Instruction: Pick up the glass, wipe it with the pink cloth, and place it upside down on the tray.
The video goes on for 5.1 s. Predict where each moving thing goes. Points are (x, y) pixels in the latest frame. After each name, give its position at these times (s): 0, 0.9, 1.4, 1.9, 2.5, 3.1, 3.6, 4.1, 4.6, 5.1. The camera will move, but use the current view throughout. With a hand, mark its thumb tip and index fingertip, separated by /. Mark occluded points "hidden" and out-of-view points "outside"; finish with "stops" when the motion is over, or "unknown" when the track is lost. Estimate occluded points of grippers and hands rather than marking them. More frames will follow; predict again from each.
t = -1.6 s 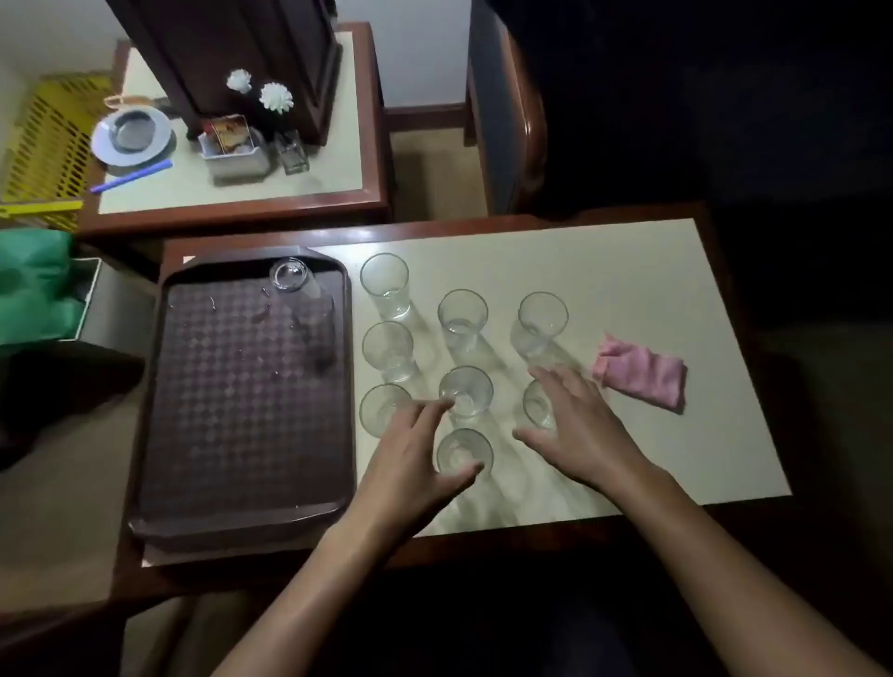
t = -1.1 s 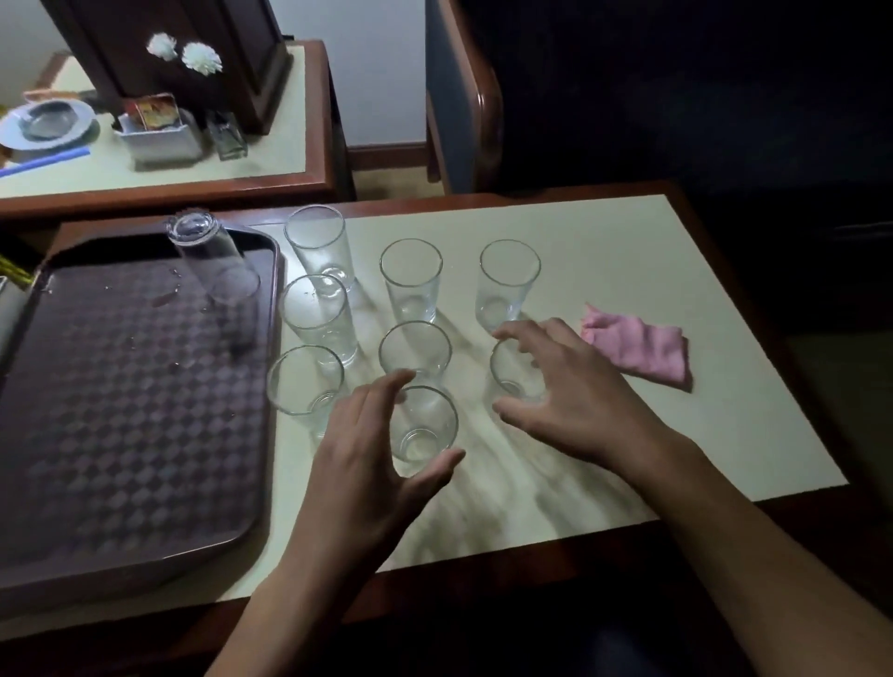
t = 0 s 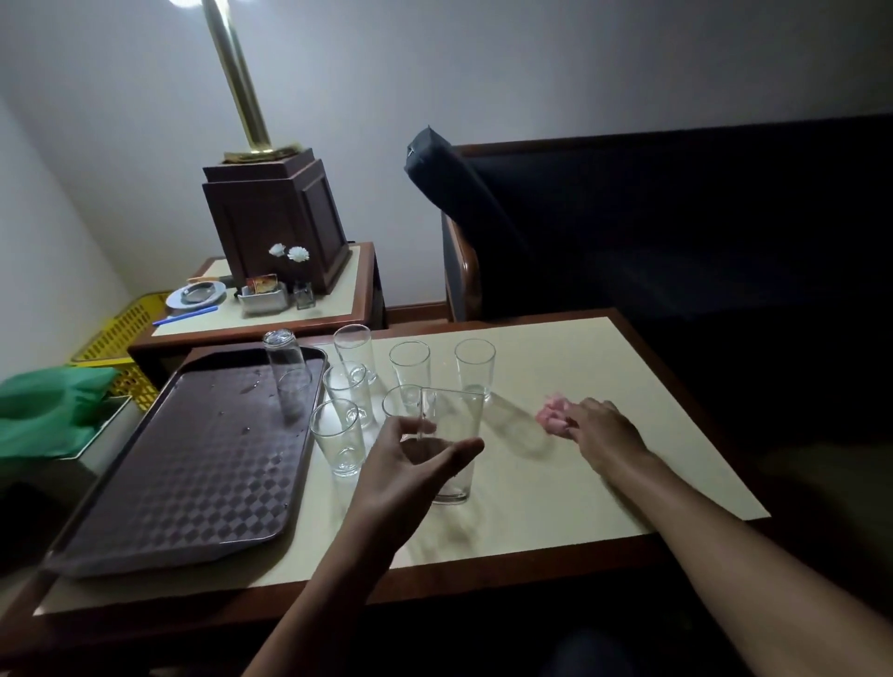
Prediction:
clear drinking glass: (434, 423) (385, 480) (388, 468) (394, 469) (402, 464) (396, 488) (399, 494) (382, 492) (399, 470) (387, 475)
pink cloth: (558, 416) (428, 467) (437, 452) (441, 447) (444, 450) (398, 487) (386, 483) (378, 476) (378, 479) (383, 453)
left hand: (477, 442)/(438, 424) (416, 531)/(384, 437) (395, 513)/(379, 438) (395, 520)/(383, 436) (389, 520)/(382, 440) (346, 451)/(379, 456) (355, 461)/(390, 468) (361, 537)/(357, 458) (357, 466)/(390, 462) (353, 483)/(372, 439)
right hand: (577, 422)/(565, 420) (432, 481)/(409, 470) (426, 458)/(423, 460) (426, 455)/(425, 459) (438, 446)/(430, 448) (426, 516)/(401, 506) (463, 551)/(345, 504) (414, 549)/(387, 479) (416, 520)/(389, 485) (425, 528)/(392, 469)

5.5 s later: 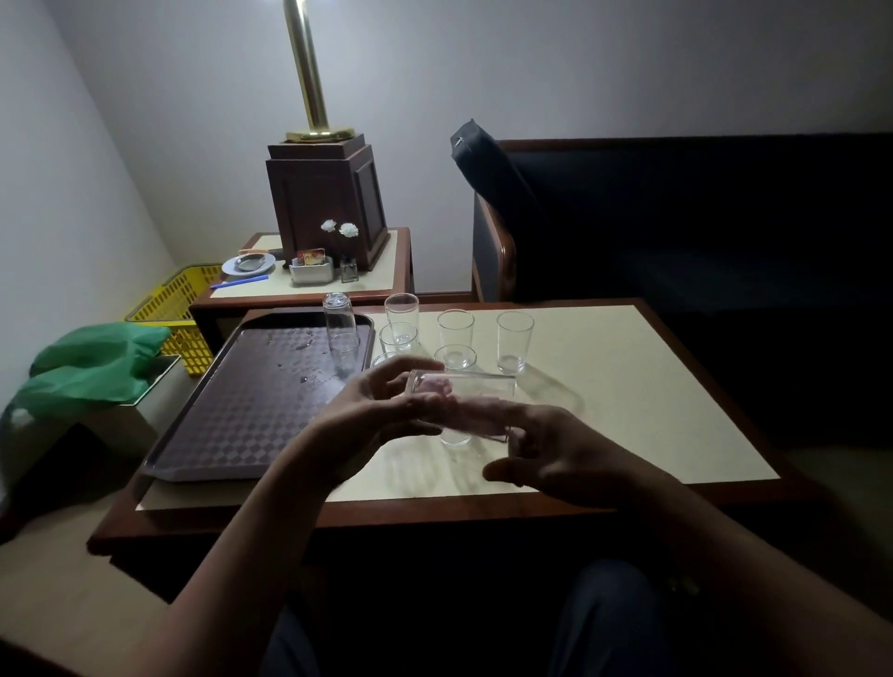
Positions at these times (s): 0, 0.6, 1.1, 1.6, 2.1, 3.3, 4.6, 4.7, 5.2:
clear drinking glass: (462, 403) (459, 415) (460, 408) (474, 412) (489, 407) (454, 363) (453, 374) stops
pink cloth: (446, 399) (472, 418) (449, 375) (466, 380) (511, 401) (478, 334) (461, 370) (469, 342) (469, 369)
left hand: (436, 405)/(443, 378) (442, 427)/(442, 388) (450, 410)/(446, 386) (463, 425)/(440, 391) (478, 444)/(449, 388) (443, 366)/(458, 358) (435, 368)/(454, 373) (449, 371)/(460, 371) (445, 375)/(462, 373)
right hand: (491, 472)/(451, 400) (504, 445)/(480, 419) (493, 439)/(470, 386) (529, 393)/(486, 377) (509, 372)/(486, 388) (491, 353)/(483, 329) (476, 381)/(478, 345) (474, 355)/(479, 316) (479, 383)/(482, 341)

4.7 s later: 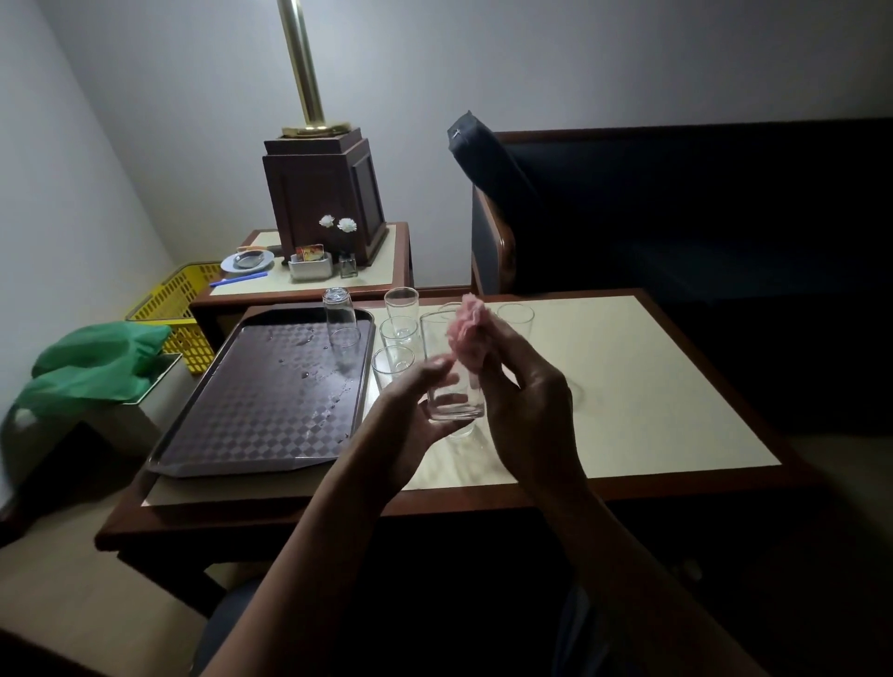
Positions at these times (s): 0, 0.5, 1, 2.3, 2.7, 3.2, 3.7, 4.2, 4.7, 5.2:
clear drinking glass: (452, 364) (452, 365) (440, 347) (453, 352) (462, 354) (487, 353) (483, 359) (469, 377) (444, 363) (310, 332)
pink cloth: (469, 334) (469, 360) (477, 384) (472, 357) (499, 354) (507, 354) (514, 370) (513, 346) (488, 371) (488, 350)
left hand: (450, 363)/(461, 363) (446, 367)/(462, 365) (453, 344)/(455, 350) (437, 353)/(455, 354) (438, 346)/(455, 365) (488, 381)/(467, 352) (461, 362)/(463, 364) (455, 416)/(438, 350) (453, 410)/(416, 376) (315, 343)/(290, 337)
right hand: (474, 346)/(478, 307) (479, 374)/(482, 331) (484, 388)/(484, 354) (480, 381)/(475, 334) (508, 360)/(502, 323) (500, 349)/(516, 321) (534, 377)/(520, 327) (513, 314)/(502, 304) (499, 341)/(498, 328) (494, 326)/(498, 316)

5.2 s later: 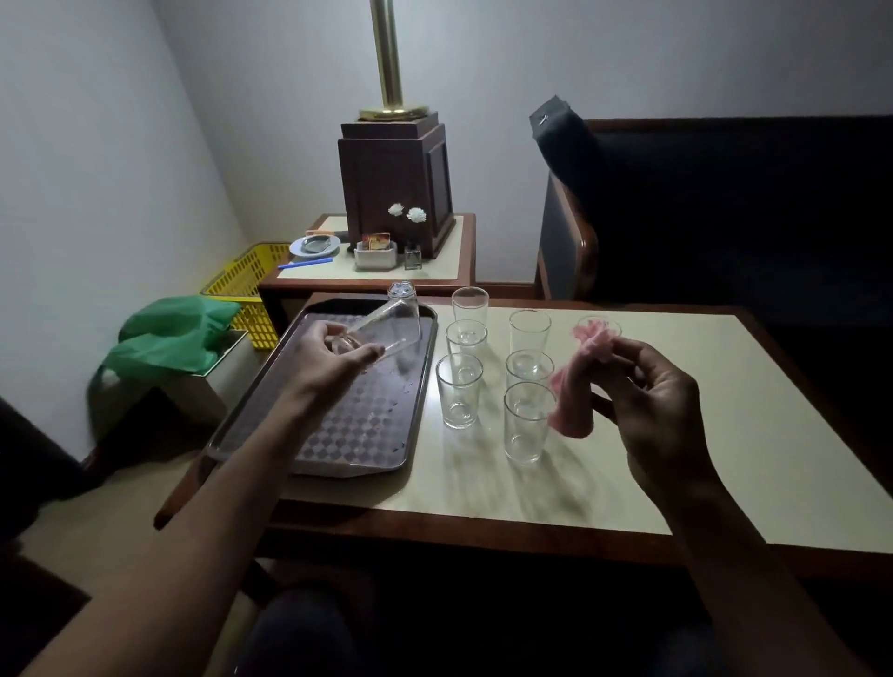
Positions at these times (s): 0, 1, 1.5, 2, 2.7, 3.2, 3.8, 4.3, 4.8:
pink cloth: (579, 378) (556, 359) (554, 337) (520, 340) (519, 383) (494, 400) (506, 394) (508, 389) (511, 406)
clear drinking glass: (403, 310) (403, 310) (422, 247) (475, 331) (520, 380) (517, 406) (526, 394) (519, 379) (524, 400)
left hand: (381, 347)/(355, 336) (423, 304)/(400, 264) (419, 226)/(394, 226) (445, 326)/(439, 319) (484, 365)/(491, 345) (476, 373)/(492, 360) (493, 365)/(514, 382) (495, 381)/(513, 370) (505, 392)/(513, 377)
right hand: (591, 352)/(594, 338) (572, 337)/(569, 326) (571, 313)/(572, 301) (536, 357)/(510, 329) (561, 449)/(529, 372) (569, 478)/(491, 404) (550, 445)/(510, 393) (561, 423)/(533, 385) (539, 444)/(500, 408)

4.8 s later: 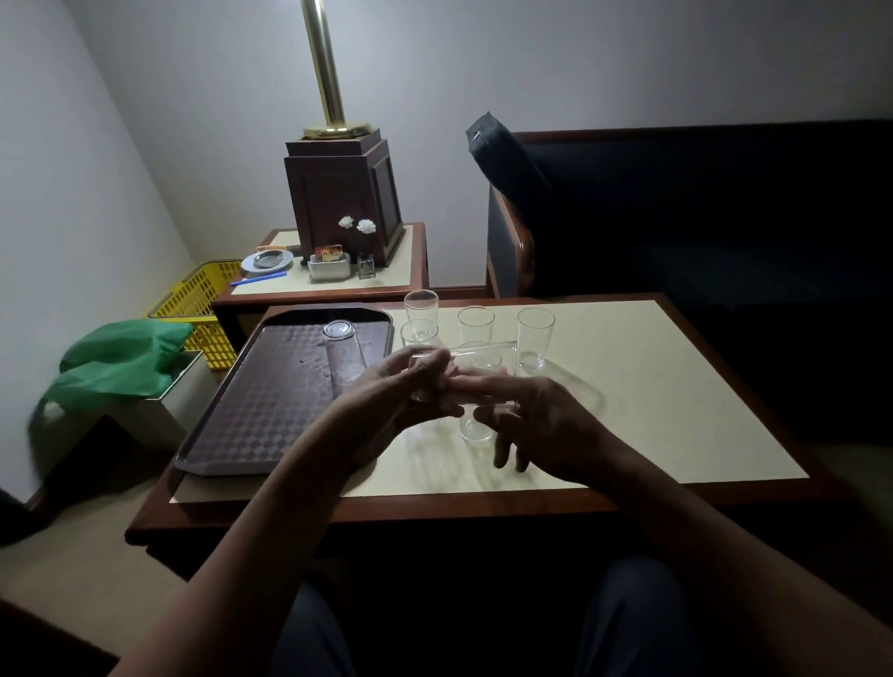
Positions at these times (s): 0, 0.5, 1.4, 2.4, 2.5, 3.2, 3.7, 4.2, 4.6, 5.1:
pink cloth: (453, 382) (534, 343) (492, 389) (506, 341) (487, 350) (509, 374) (481, 376) (465, 387) (462, 398) (462, 398)
clear drinking glass: (463, 375) (446, 377) (462, 371) (455, 344) (455, 345) (473, 359) (463, 347) (435, 365) stops
left hand: (448, 371)/(456, 360) (424, 408)/(418, 363) (440, 404)/(440, 343) (477, 378)/(432, 339) (481, 378)/(439, 348) (488, 399)/(450, 330) (458, 352)/(464, 360) (447, 353)/(447, 355) (418, 344)/(428, 341) (413, 338)/(429, 346)
right hand: (480, 412)/(443, 384) (540, 343)/(519, 338) (505, 373)/(489, 373) (518, 361)/(501, 331) (509, 355)/(498, 326) (517, 335)/(476, 361) (492, 366)/(486, 335) (486, 380)/(482, 328) (472, 401)/(474, 341) (464, 398)/(477, 342)

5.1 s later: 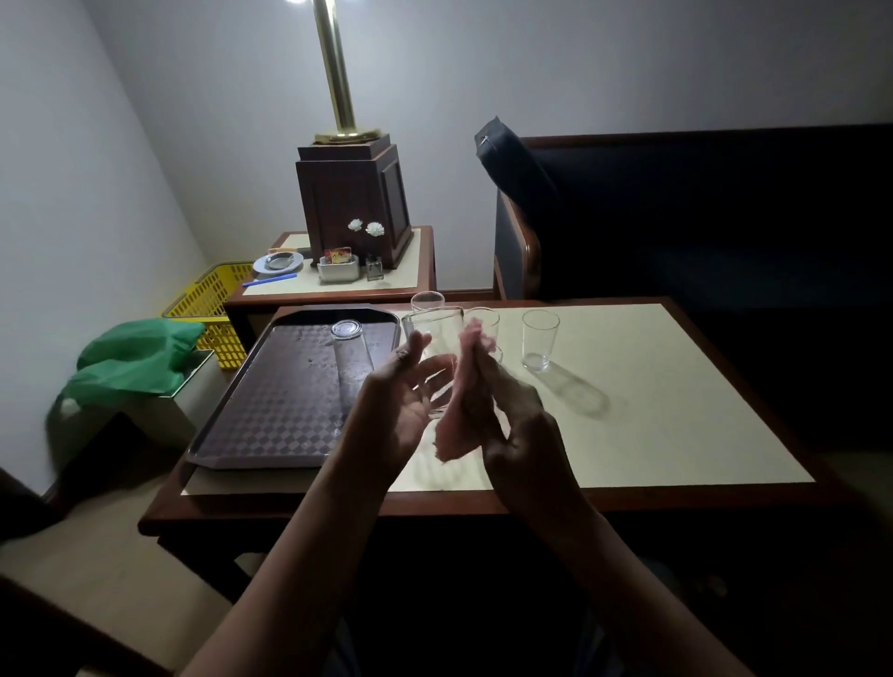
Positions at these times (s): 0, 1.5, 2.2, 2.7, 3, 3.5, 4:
pink cloth: (465, 394) (481, 398) (465, 434) (487, 386) (482, 416) (499, 394) (476, 386)
clear drinking glass: (437, 363) (444, 402) (428, 379) (435, 372) (450, 372) (451, 384) (462, 398)
left hand: (417, 335)/(434, 344) (433, 372)/(462, 387) (430, 356)/(444, 364) (456, 368)/(425, 372) (459, 372)/(440, 359) (485, 416)/(446, 366) (465, 436)/(456, 364)
right hand: (466, 393)/(480, 340) (479, 391)/(484, 345) (475, 426)/(476, 380) (481, 420)/(480, 359) (515, 385)/(480, 383) (517, 385)/(503, 347) (477, 365)/(470, 346)

